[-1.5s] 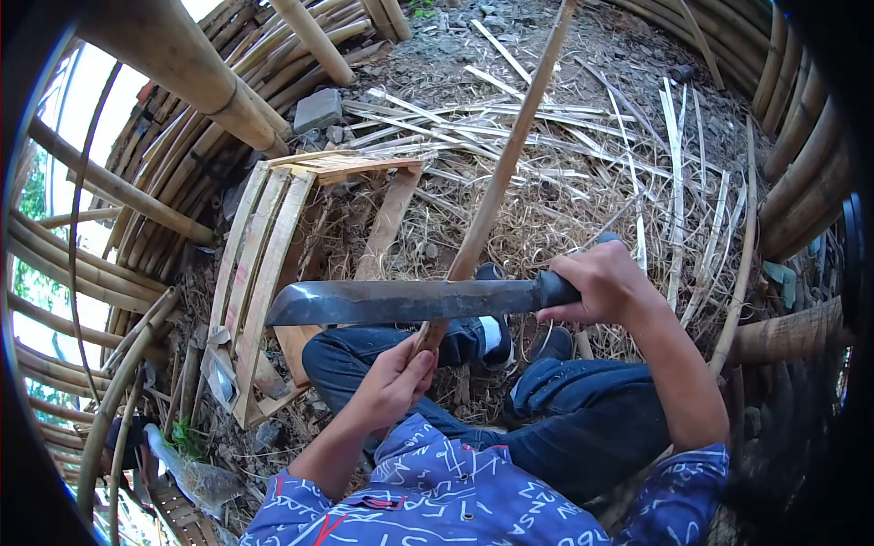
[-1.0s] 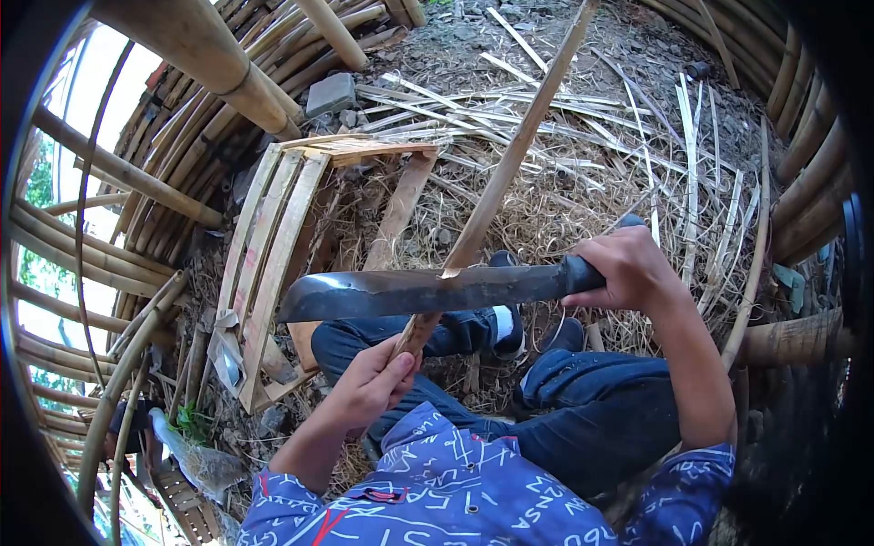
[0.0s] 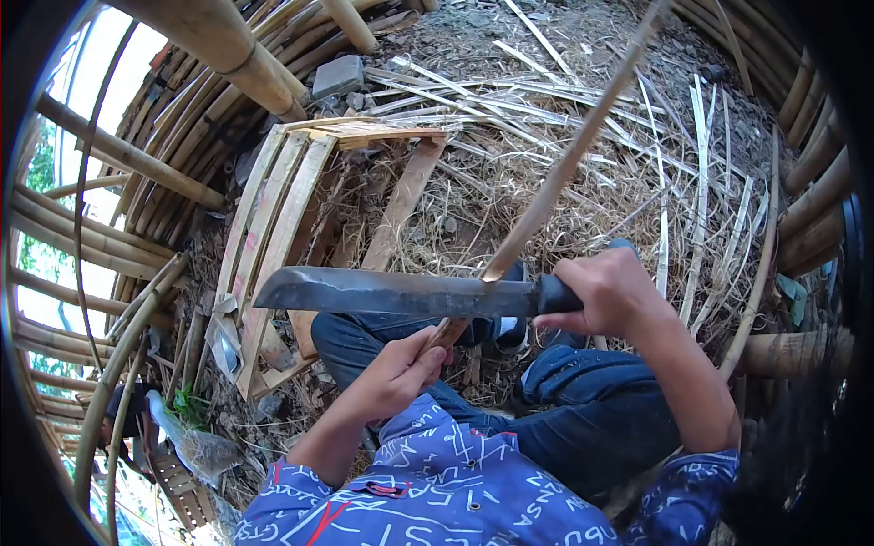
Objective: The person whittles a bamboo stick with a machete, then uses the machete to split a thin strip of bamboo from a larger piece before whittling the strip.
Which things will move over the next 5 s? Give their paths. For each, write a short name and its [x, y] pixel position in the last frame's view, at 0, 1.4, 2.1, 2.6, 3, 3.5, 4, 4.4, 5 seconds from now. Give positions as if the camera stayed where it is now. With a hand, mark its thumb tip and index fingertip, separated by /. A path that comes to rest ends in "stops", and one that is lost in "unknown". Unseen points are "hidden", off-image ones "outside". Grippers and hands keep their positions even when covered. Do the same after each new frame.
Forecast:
machete with black handle: [444, 295] [453, 284] [423, 280] [459, 278] [588, 92] [427, 284] [473, 255] [479, 241] [454, 301]
long flat bamboo stick: [546, 198] [468, 221] [495, 212] [521, 224] [396, 239] [504, 192] [537, 214] [523, 211] [508, 216]
left hand: [445, 345]/[447, 353] [413, 352]/[417, 358] [441, 341]/[446, 350] [435, 344]/[438, 358] [379, 337]/[388, 354] [434, 332]/[439, 346] [471, 332]/[470, 345] [463, 326]/[463, 337] [458, 334]/[462, 345]
right hand: [539, 319]/[577, 285] [555, 308]/[588, 270] [523, 315]/[566, 282] [565, 292]/[597, 256] [644, 204]/[662, 206] [541, 317]/[568, 275] [568, 283]/[600, 251] [580, 274]/[611, 243] [558, 295]/[595, 266]

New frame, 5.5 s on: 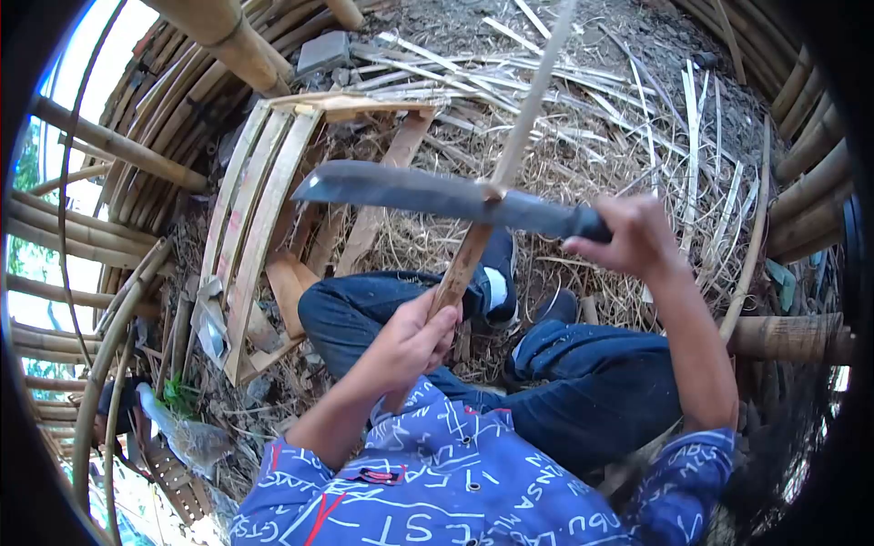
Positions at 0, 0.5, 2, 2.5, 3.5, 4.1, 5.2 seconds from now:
machete with black handle: [464, 201] [466, 189] [491, 182] [519, 143] [490, 206] [509, 193] [590, 138]
long flat bamboo stick: [497, 188] [529, 193] [542, 171] [535, 190] [535, 170] [551, 154] [568, 169]
left hand: [456, 305]/[458, 315] [472, 306]/[475, 314] [494, 297]/[495, 303] [484, 305]/[488, 309] [449, 312]/[451, 317] [449, 307]/[448, 308] [438, 324]/[433, 323]
right hand: [564, 248]/[603, 227] [552, 235]/[593, 217] [577, 238]/[619, 223] [596, 204]/[633, 197] [573, 257]/[614, 232] [608, 242]/[639, 227] [647, 207]/[661, 215]

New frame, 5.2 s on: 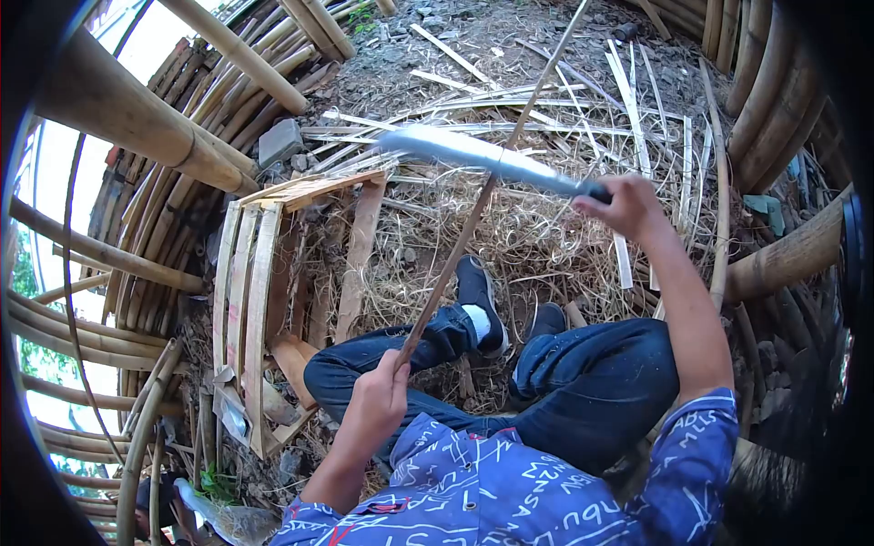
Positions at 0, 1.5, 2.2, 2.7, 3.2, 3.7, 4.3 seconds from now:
machete with black handle: [503, 161] [612, 154] [530, 164] [642, 127] [526, 165] [474, 257] [601, 135]
long flat bamboo stick: [483, 198] [515, 263] [508, 218] [522, 257] [522, 200] [504, 202] [524, 238]
left hand: [406, 363]/[404, 363] [347, 418]/[347, 414] [375, 402]/[377, 403] [360, 427]/[361, 430] [422, 390]/[415, 394] [462, 351]/[445, 358] [433, 405]/[411, 402]
right hand: [571, 203]/[596, 204] [642, 192]/[663, 210] [588, 205]/[611, 204] [668, 177]/[682, 207] [596, 213]/[620, 212] [552, 267]/[584, 242] [636, 184]/[652, 210]

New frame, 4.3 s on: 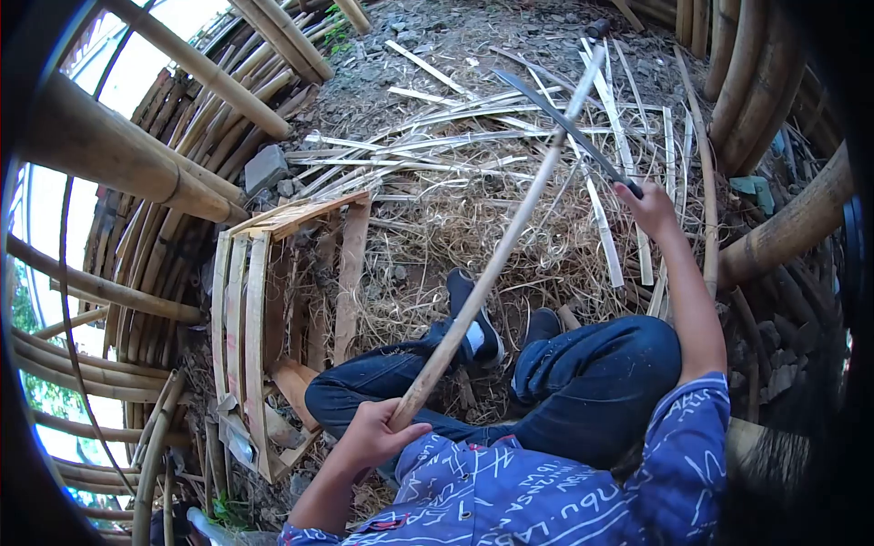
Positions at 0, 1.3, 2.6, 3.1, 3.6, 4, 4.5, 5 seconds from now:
machete with black handle: [576, 136] [465, 314] [428, 312] [450, 273] [400, 317] [452, 249] [447, 255] [354, 365]
long flat bamboo stick: [505, 248] [477, 290] [441, 299] [432, 302] [437, 312] [442, 318] [437, 318] [427, 312]
left hand: [429, 420]/[407, 418] [464, 385]/[458, 376] [408, 396]/[392, 405] [390, 421]/[372, 428] [381, 434]/[370, 435] [373, 451]/[363, 452] [374, 441]/[358, 446] [368, 427]/[360, 431]
right hand: [615, 183]/[635, 206] [517, 313]/[552, 291] [477, 330]/[507, 322] [497, 297]/[522, 297] [461, 335]/[483, 328] [492, 273]/[518, 278] [479, 292]/[496, 303] [409, 398]/[436, 397]

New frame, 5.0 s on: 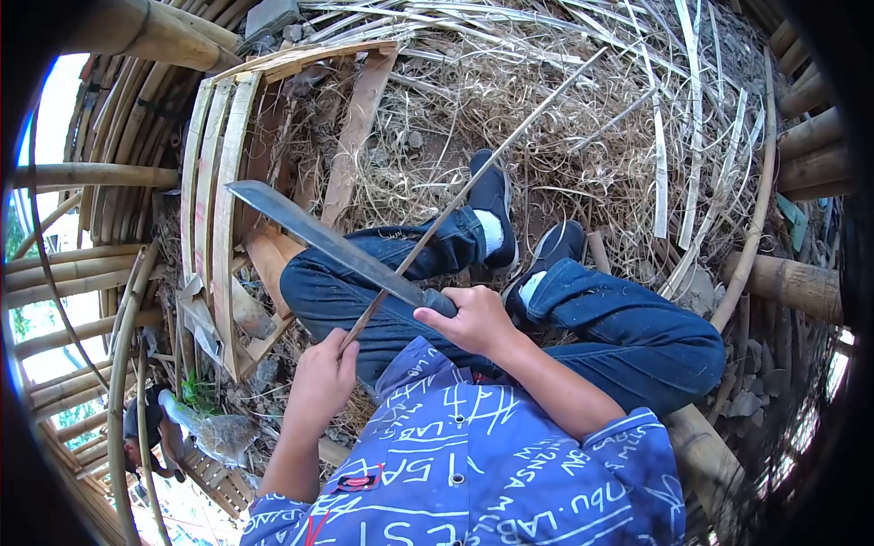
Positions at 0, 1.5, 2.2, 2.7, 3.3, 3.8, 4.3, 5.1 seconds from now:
machete with black handle: [348, 255] [477, 181] [480, 151] [544, 119] [398, 222] [516, 125] [441, 187] [527, 126]
long flat bamboo stick: [457, 201] [449, 210] [462, 205] [461, 209] [470, 189] [454, 196] [465, 183] [458, 188]
left hand: [357, 342]/[345, 344] [353, 337]/[343, 347] [356, 342]/[343, 350] [342, 358]/[332, 365] [345, 350]/[336, 356] [319, 364]/[312, 374] [327, 352]/[321, 363] [303, 368]/[298, 375]
right hand: [416, 312]/[445, 311] [534, 234]/[567, 244] [528, 198]/[555, 208] [580, 157]/[606, 176] [463, 259]/[498, 258] [545, 175]/[569, 194] [494, 226]/[530, 231] [558, 159]/[585, 174]

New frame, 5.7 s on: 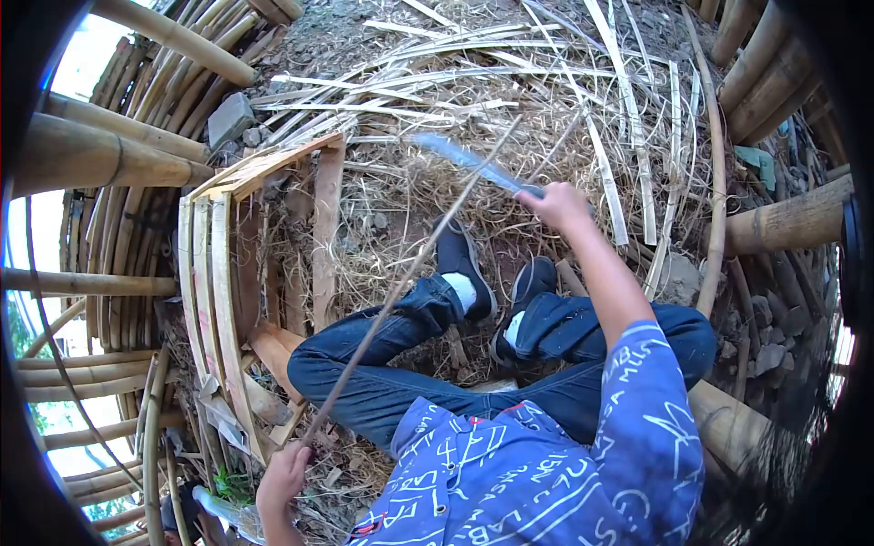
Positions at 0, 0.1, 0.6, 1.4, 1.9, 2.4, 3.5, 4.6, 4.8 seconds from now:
machete with black handle: [485, 168] [502, 161] [497, 168] [504, 172] [468, 208] [528, 170] [585, 143] [331, 314] [350, 313]
long flat bamboo stick: [410, 273] [412, 279] [398, 283] [387, 283] [403, 277] [394, 297] [369, 252] [378, 252] [381, 258]
left hand: [306, 446]/[303, 451] [311, 447]/[306, 450] [294, 445]/[290, 457] [279, 449]/[274, 466] [304, 436]/[291, 445] [278, 458]/[273, 470] [275, 440]/[271, 455] [344, 363]/[339, 373] [349, 370]/[342, 379]
right hand: [517, 192]/[547, 204] [526, 183]/[559, 193] [524, 190]/[554, 198] [524, 190]/[555, 195] [500, 228]/[536, 227] [549, 186]/[578, 196] [606, 171]/[633, 192] [395, 342]/[434, 332] [417, 332]/[454, 315]

